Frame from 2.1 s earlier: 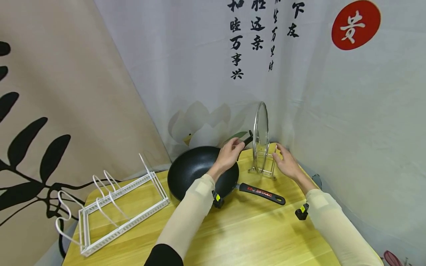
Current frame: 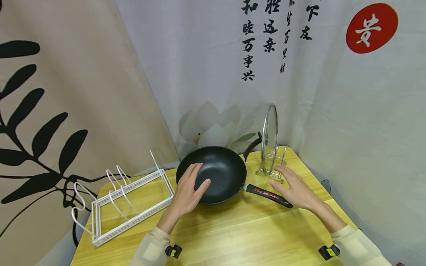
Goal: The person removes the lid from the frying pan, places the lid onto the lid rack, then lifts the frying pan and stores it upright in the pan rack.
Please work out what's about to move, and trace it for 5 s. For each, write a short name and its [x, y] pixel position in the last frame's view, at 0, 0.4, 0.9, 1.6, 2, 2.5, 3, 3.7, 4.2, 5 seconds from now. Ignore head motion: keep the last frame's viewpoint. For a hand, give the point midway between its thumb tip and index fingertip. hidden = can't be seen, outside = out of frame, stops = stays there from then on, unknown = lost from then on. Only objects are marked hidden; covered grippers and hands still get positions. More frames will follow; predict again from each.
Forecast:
left hand: [202, 171] [195, 181] [193, 189] [188, 194] [187, 194] [187, 193] [186, 193] [184, 191] [183, 189] [182, 187]
right hand: [269, 174] [264, 182] [259, 186] [254, 190] [252, 193] [252, 194] [252, 197] [252, 203] [250, 207] [247, 210]

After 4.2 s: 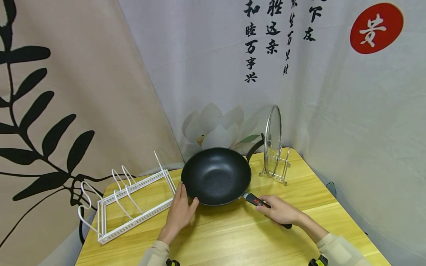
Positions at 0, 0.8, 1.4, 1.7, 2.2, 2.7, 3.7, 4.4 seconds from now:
right hand: [252, 208] [249, 212] [245, 214] [244, 214] [241, 217] [239, 219] [234, 223] [229, 227]

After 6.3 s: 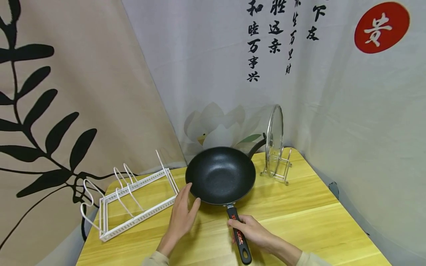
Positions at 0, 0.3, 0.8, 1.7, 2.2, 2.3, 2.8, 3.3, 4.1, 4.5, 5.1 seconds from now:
left hand: [192, 190] [199, 198] [214, 216] [232, 231] [240, 236] [241, 236] stops
right hand: [225, 223] [226, 218] [224, 212] [222, 209] stops

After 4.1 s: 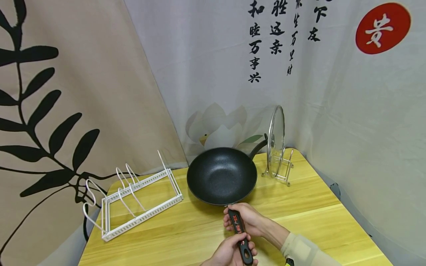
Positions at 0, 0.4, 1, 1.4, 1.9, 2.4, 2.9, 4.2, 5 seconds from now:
black frying pan: [222, 177] [222, 177] [222, 177] [222, 177] [222, 177] [222, 176] [219, 175] [206, 162] [195, 150]
left hand: [243, 236] [244, 236] [245, 235] [245, 237] [242, 239] [242, 240] [240, 238] [228, 235] [219, 229]
right hand: [221, 210] [222, 210] [222, 209] [222, 209] [222, 211] [221, 210] [219, 209] [208, 202] [198, 193]

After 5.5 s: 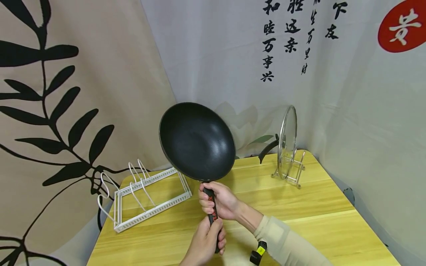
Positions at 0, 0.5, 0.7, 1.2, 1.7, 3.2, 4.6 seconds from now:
black frying pan: [197, 143] [186, 139] [183, 138] [175, 136] [167, 135] [140, 136] [132, 139]
left hand: [219, 225] [211, 225] [209, 225] [203, 224] [199, 222] [184, 223] [180, 220]
right hand: [200, 188] [192, 186] [189, 187] [182, 186] [177, 186] [159, 190] [155, 189]

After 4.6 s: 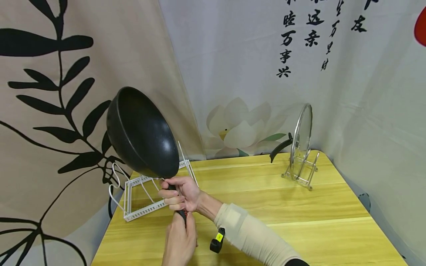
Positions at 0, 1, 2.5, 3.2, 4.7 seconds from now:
black frying pan: [143, 134] [150, 139] [158, 149] [161, 155] [165, 162]
left hand: [188, 216] [190, 217] [194, 221] [196, 224] [198, 227]
right hand: [164, 184] [167, 185] [173, 191] [174, 194] [177, 199]

